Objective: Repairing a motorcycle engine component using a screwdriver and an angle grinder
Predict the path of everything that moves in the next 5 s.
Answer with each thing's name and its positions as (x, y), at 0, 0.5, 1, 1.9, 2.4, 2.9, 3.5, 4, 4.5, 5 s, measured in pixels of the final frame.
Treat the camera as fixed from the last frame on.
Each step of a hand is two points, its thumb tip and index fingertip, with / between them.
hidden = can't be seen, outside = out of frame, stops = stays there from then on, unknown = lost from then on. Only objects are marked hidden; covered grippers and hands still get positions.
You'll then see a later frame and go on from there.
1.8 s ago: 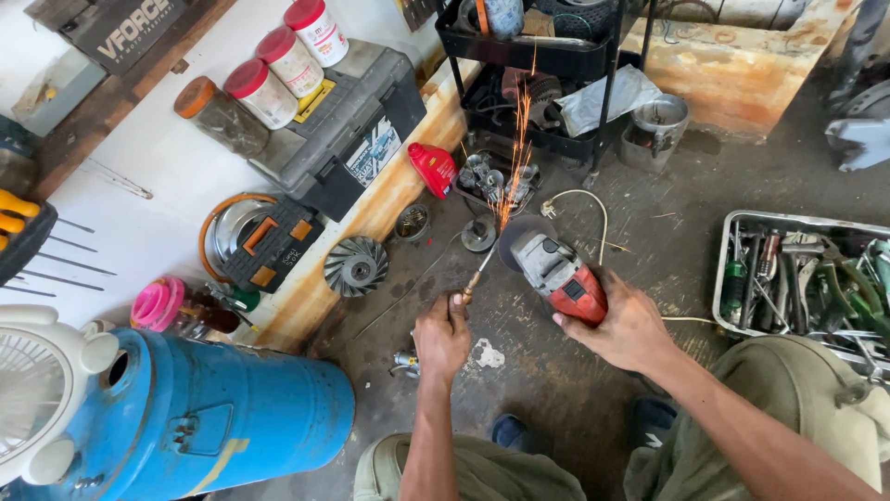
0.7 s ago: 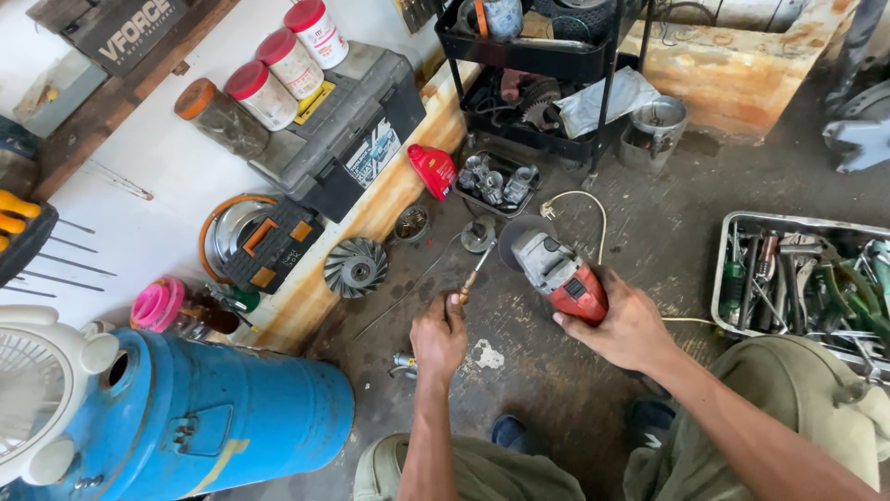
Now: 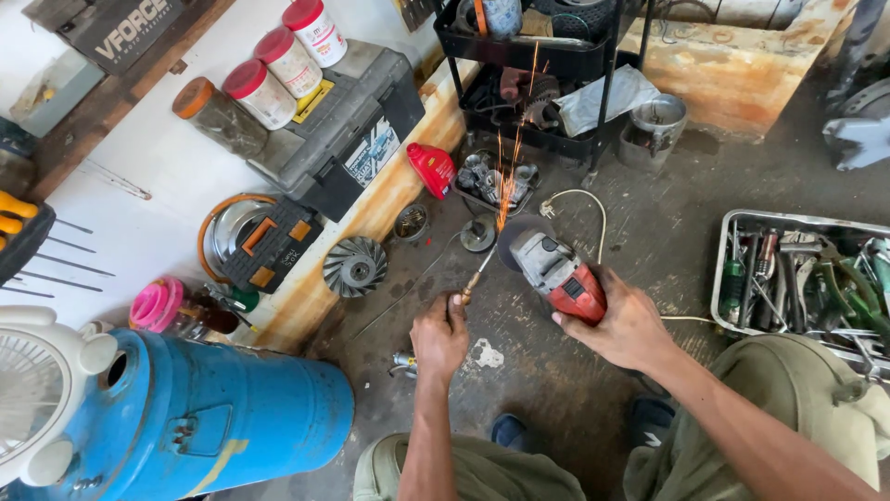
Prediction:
red and grey angle grinder: (563, 278) (562, 278) (562, 279) (566, 276) (564, 275) (563, 275) (565, 274) (565, 274) (568, 272) (580, 262)

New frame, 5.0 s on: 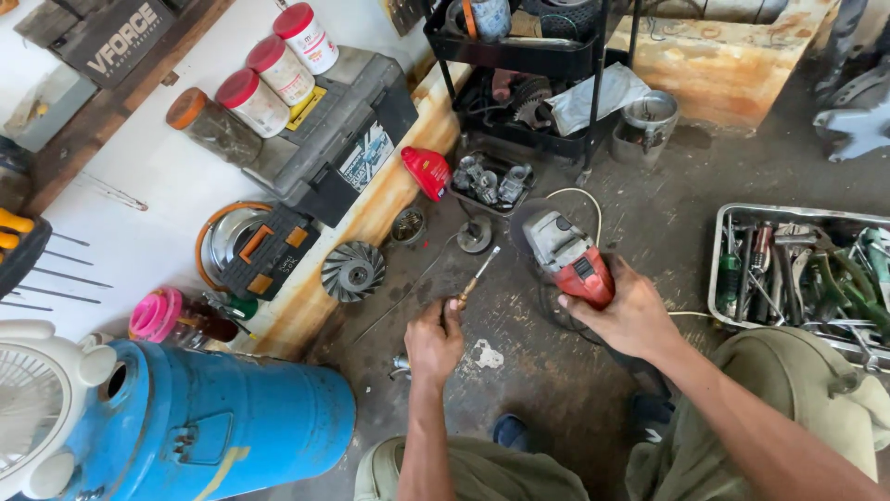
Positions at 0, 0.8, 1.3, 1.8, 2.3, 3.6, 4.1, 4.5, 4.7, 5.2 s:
red and grey angle grinder: (574, 262) (563, 270) (559, 274) (588, 251) (588, 265) (566, 286) (561, 286) stops
flathead screwdriver with amber handle: (467, 291) (467, 291) (467, 292) (471, 309) (462, 324) (487, 333) stops
left hand: (452, 304)/(458, 305) (452, 301)/(458, 311) (453, 302)/(461, 307) (465, 311)/(473, 304) (454, 328)/(471, 312) (496, 353)/(491, 342) (497, 354)/(495, 349) (497, 354)/(500, 356) (497, 354)/(496, 351) (497, 353)/(495, 351)
right hand: (564, 304)/(587, 265) (558, 315)/(579, 272) (555, 319)/(574, 275) (572, 296)/(600, 267) (570, 313)/(597, 281) (567, 338)/(579, 287) (566, 332)/(580, 278) stops

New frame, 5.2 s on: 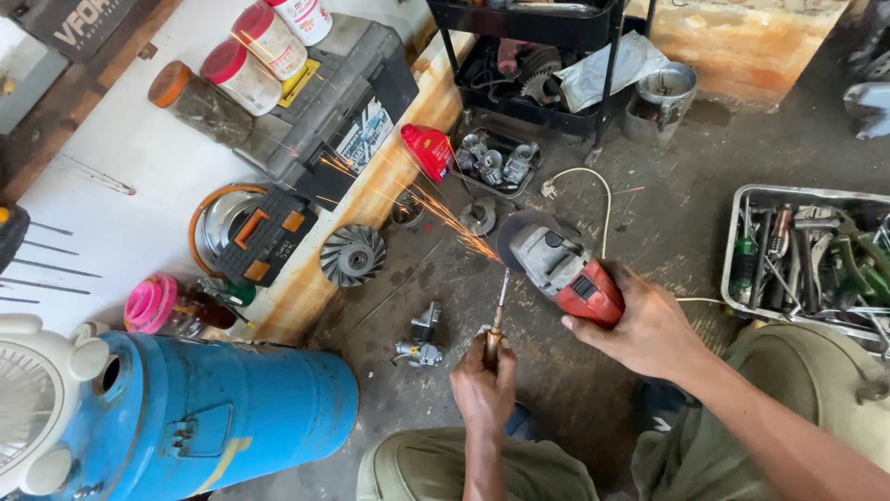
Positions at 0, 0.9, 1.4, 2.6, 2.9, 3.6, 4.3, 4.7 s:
red and grey angle grinder: (570, 278) (569, 278) (568, 277) (594, 263) (592, 264) (586, 267) stops
flathead screwdriver with amber handle: (496, 326) (497, 325) (497, 325) (485, 343) (483, 352) (482, 360) (483, 357) (482, 320)
right hand: (574, 324)/(590, 270) (572, 325)/(589, 274) (573, 324)/(591, 275) (590, 312)/(607, 272) (587, 312)/(598, 266) stops

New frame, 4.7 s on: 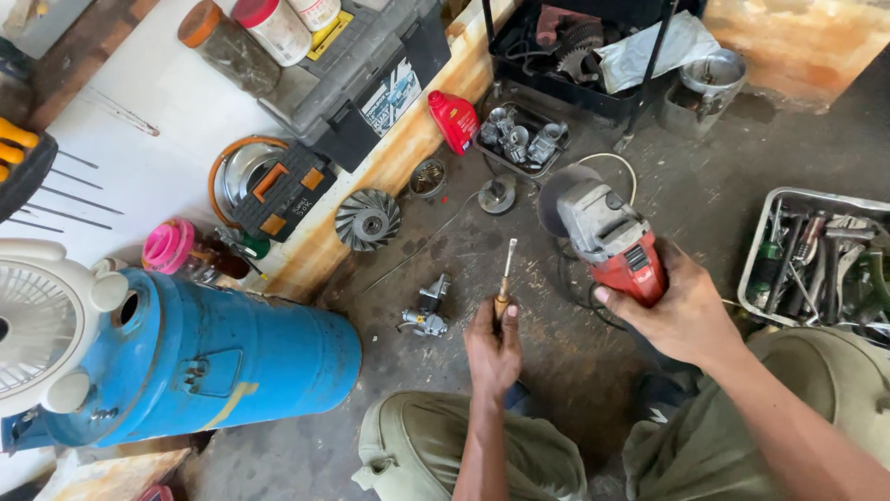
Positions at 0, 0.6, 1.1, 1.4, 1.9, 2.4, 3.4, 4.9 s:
red and grey angle grinder: (617, 250) (598, 261) (595, 265) (595, 265) (594, 265) (595, 265) (592, 265) (621, 243)
right hand: (609, 299)/(627, 255) (589, 312)/(609, 266) (586, 314)/(608, 263) (585, 314)/(608, 264) (587, 315)/(610, 264) (587, 316)/(606, 264) (588, 315)/(608, 264) (603, 290)/(631, 256)

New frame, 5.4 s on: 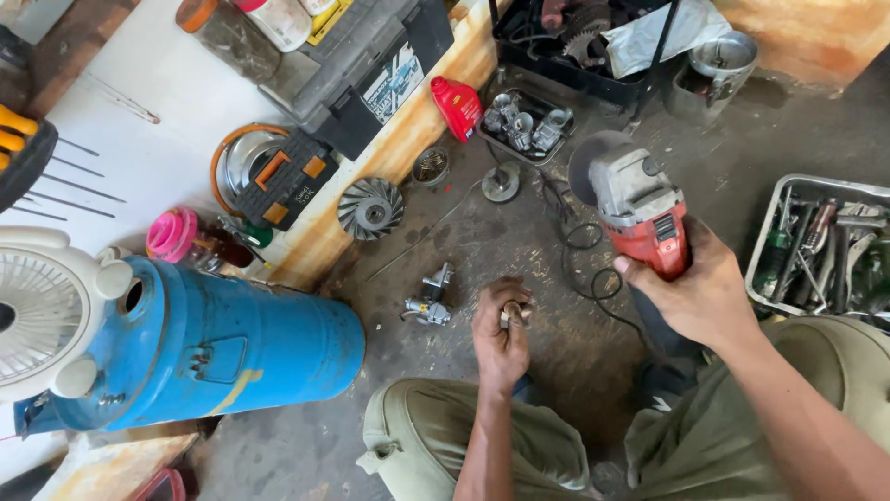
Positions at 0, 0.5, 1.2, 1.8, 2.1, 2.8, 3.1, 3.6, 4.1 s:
red and grey angle grinder: (645, 220) (636, 226) (635, 228) (607, 246) (600, 252) stops
flathead screwdriver with amber handle: (508, 315) (507, 324) (497, 281) (508, 277) stops
left hand: (520, 302)/(527, 299) (518, 308)/(524, 307) (508, 298)/(503, 297) (504, 295)/(519, 283) stops
right hand: (629, 268)/(647, 228) (622, 273)/(642, 238) (622, 278)/(641, 230) (594, 299)/(621, 256) (594, 305)/(617, 250) (593, 304)/(614, 247) stops

